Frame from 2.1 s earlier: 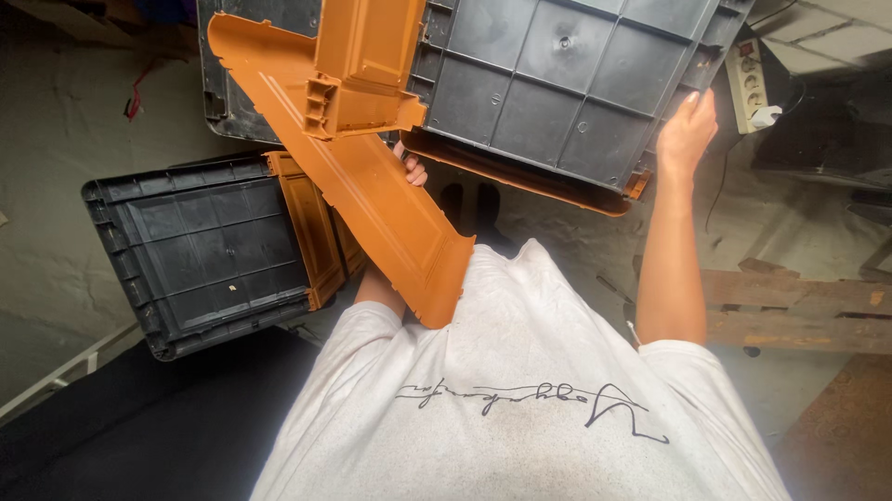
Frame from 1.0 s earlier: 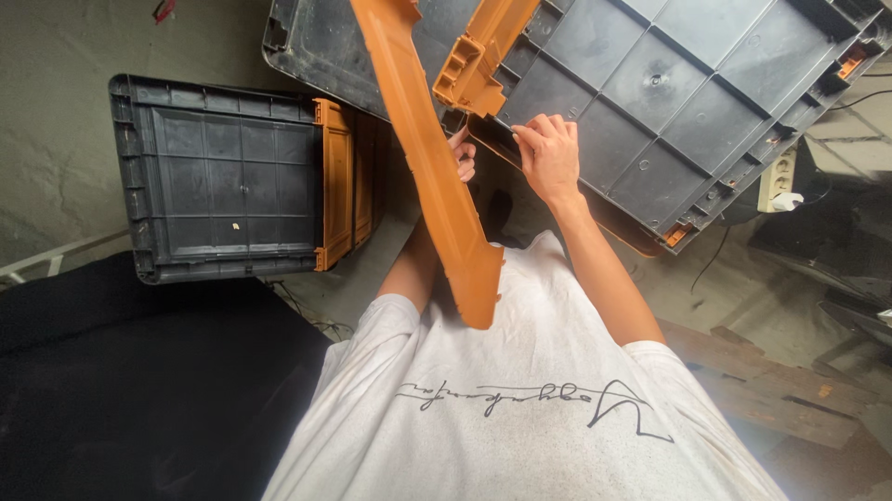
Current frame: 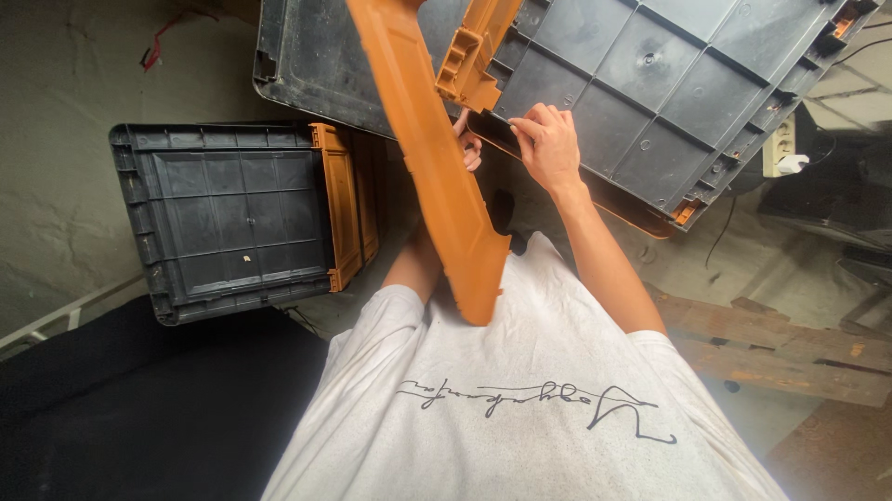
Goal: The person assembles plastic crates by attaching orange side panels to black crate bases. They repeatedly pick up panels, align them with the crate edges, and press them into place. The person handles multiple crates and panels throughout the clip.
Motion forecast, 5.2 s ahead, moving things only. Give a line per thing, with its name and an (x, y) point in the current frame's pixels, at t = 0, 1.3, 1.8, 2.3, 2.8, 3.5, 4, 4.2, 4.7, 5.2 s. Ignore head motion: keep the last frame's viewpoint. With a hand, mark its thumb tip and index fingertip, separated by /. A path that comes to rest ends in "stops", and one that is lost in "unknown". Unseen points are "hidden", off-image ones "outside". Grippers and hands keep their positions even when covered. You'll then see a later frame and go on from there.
long curved orange side panel: (432, 153) (415, 141) (398, 160) (478, 179) (526, 227) (629, 249) (715, 192) (728, 192) (736, 200) (740, 196)
left hand: (443, 128)/(470, 104) (384, 139)/(430, 138) (384, 166)/(426, 175) (444, 183)/(463, 184) (526, 238)/(521, 202) (634, 254)/(622, 244) (715, 198)/(714, 195) (731, 198)/(728, 191) (742, 203)/(739, 189) (731, 207)/(734, 205)
right hand: (515, 129)/(512, 123) (548, 187)/(536, 152) (540, 259)/(526, 227) (558, 295)/(563, 281) (596, 306)/(608, 292) (665, 285)/(676, 276) (771, 229)/(779, 233) (783, 222)/(791, 227) (792, 235)/(797, 236) (785, 256)/(784, 254)

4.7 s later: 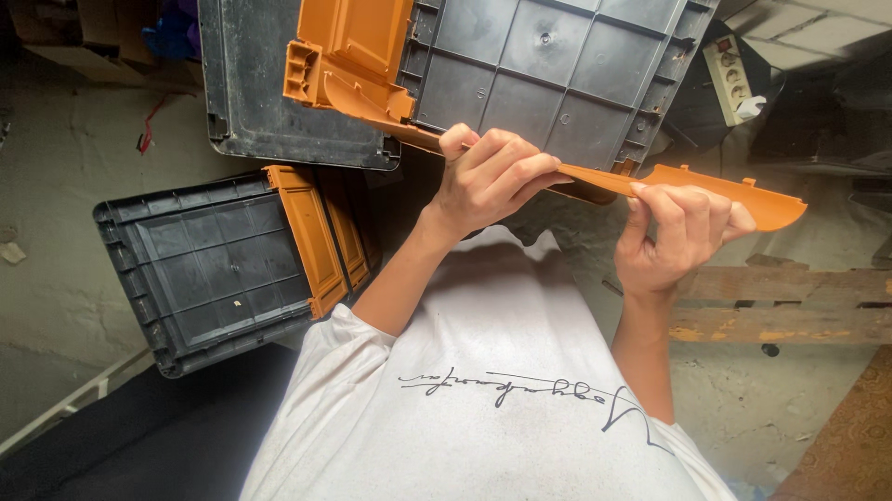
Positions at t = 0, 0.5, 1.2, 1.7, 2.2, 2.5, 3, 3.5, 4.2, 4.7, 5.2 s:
long curved orange side panel: (564, 171) (573, 166) (582, 166) (582, 169) (575, 171) (579, 172) (582, 175) (591, 174) (597, 176) (565, 175) (588, 194)
orange panel with slotted corner post: (351, 45) (351, 45) (351, 45) (351, 45) (351, 45) (351, 45) (351, 45) (351, 45) (351, 45) (351, 45) (403, 69)
left hand: (567, 173)/(550, 161) (568, 178)/(560, 177) (548, 164)/(538, 162) (549, 161)/(533, 161) (551, 159)/(539, 158) (551, 162)/(542, 162) (556, 163)/(542, 163) (560, 166)/(543, 163) (473, 143)/(442, 115) (441, 130)/(423, 112) (345, 134)/(332, 100)
right hand: (631, 191)/(638, 190) (634, 213)/(638, 211) (647, 195)/(653, 194) (727, 242)/(776, 188) (715, 225)/(719, 192) (720, 226)/(729, 191) (720, 229)/(742, 197) (718, 238)/(807, 234) (698, 210)/(707, 212) (593, 192)/(612, 173) (570, 193)/(577, 186)

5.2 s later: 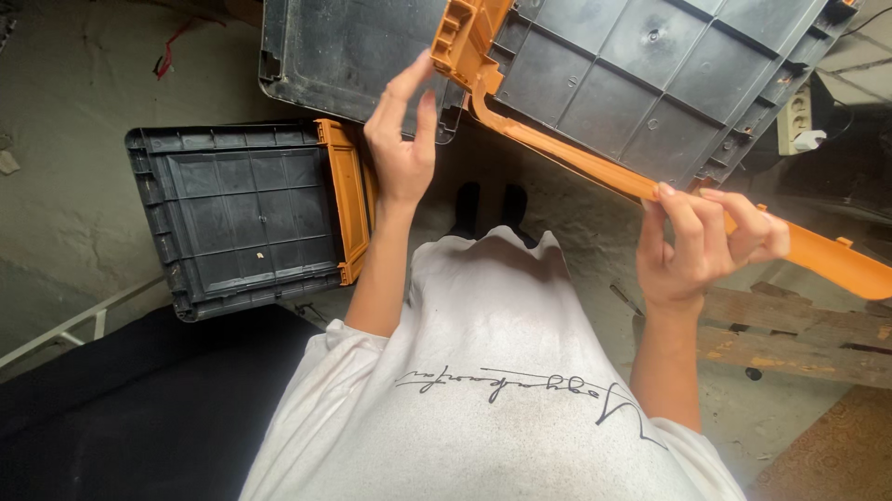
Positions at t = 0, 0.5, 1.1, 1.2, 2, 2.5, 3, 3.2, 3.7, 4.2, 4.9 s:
long curved orange side panel: (669, 199) (657, 199) (634, 167) (643, 163) (670, 186) (672, 192) (671, 191) (668, 191) (661, 195) (663, 200) (658, 202)
orange panel with slotted corner post: (474, 35) (468, 28) (475, 24) (477, 21) (516, 24) (511, 29) (511, 29) (513, 39) (515, 46) (517, 48) (514, 53)
left hand: (427, 92)/(424, 54) (425, 98)/(430, 56) (435, 102)/(432, 49) (438, 98)/(436, 45) (460, 105)/(476, 54) (461, 116)/(476, 60) (481, 144)/(477, 60) (484, 137)/(479, 66) (485, 146)/(478, 75) (490, 162)/(481, 74) (487, 162)/(481, 75)
right hand: (648, 195)/(659, 189) (627, 206)/(640, 205) (574, 147)/(592, 138) (582, 146)/(598, 137) (578, 170)/(594, 170) (569, 175)/(590, 178) (564, 169)/(579, 176) (561, 164)/(573, 172) (571, 174)/(568, 173) (582, 189)/(584, 195) (588, 196)/(585, 199)

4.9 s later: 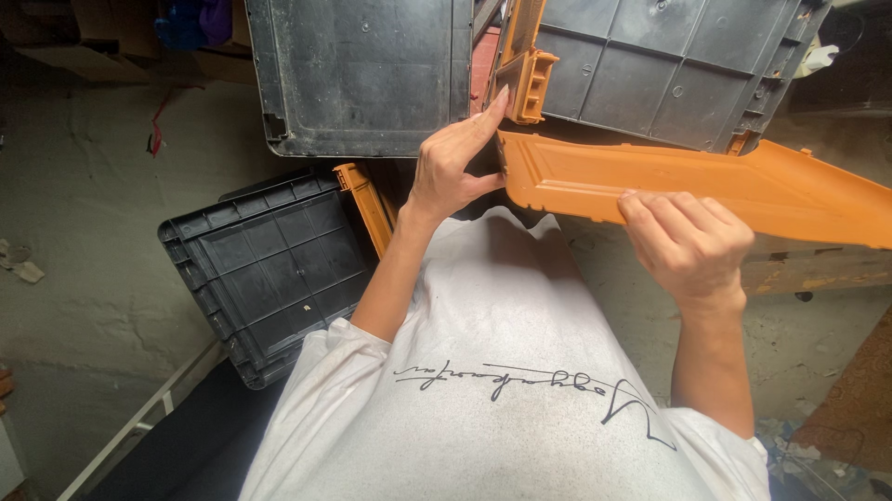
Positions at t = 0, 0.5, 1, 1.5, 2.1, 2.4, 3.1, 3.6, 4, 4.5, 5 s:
long curved orange side panel: (711, 188) (704, 182) (709, 180) (712, 184) (705, 189) (701, 190) (702, 186) (701, 182) (698, 176) (697, 180) (694, 194)
orange panel with slotted corner post: (524, 61) (516, 67) (513, 72) (519, 71) (510, 79) (507, 83) (510, 87) (509, 85) (507, 79) (506, 76) (500, 74)
left hand: (518, 175)/(499, 96) (500, 169)/(495, 102) (499, 166)/(490, 107) (498, 163)/(492, 111) (507, 189)/(488, 112) (507, 175)/(486, 112) (505, 169)/(488, 118) (506, 164)/(489, 117) (503, 162)/(488, 111) (500, 160)/(486, 111) (492, 158)/(477, 113)
right hand: (634, 194)/(632, 197) (624, 192)/(620, 200) (630, 187)/(628, 191) (618, 193)/(622, 189) (622, 206)/(620, 212) (620, 197)/(620, 202) (612, 193)/(623, 194) (612, 191)/(625, 195) (611, 184)/(622, 189) (601, 185)/(624, 191) (590, 198)/(600, 193)

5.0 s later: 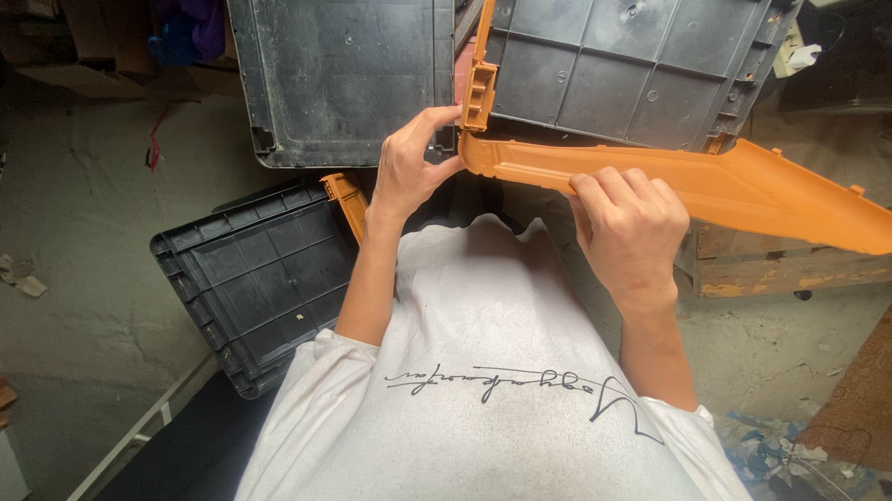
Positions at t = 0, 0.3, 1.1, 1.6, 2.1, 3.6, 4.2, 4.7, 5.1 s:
long curved orange side panel: (675, 184) (674, 183) (681, 162) (677, 192) (670, 199) (671, 193) stops
orange panel with slotted corner post: (479, 70) (478, 71) (481, 75) (483, 75) (474, 77) (481, 83) (482, 82) stops
right hand: (572, 191)/(581, 185) (572, 191)/(581, 186) (573, 172)/(597, 174) (570, 209)/(572, 192) (570, 212)/(571, 201) (571, 209)/(574, 197) (567, 203)/(577, 198) (568, 201)/(579, 194) (573, 207)/(582, 200)

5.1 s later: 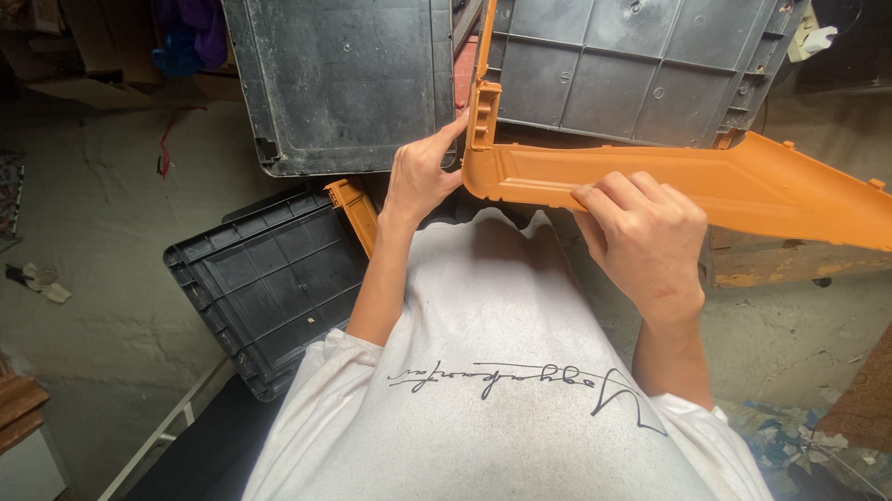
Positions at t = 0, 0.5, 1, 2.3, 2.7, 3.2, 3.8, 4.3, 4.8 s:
left hand: (480, 163)/(469, 109) (480, 162)/(468, 106) (478, 161)/(466, 104) (497, 185)/(453, 117) (492, 172)/(470, 123) (488, 177)/(459, 127) (489, 171)/(457, 127) (484, 171)/(459, 131) (482, 171)/(460, 135)

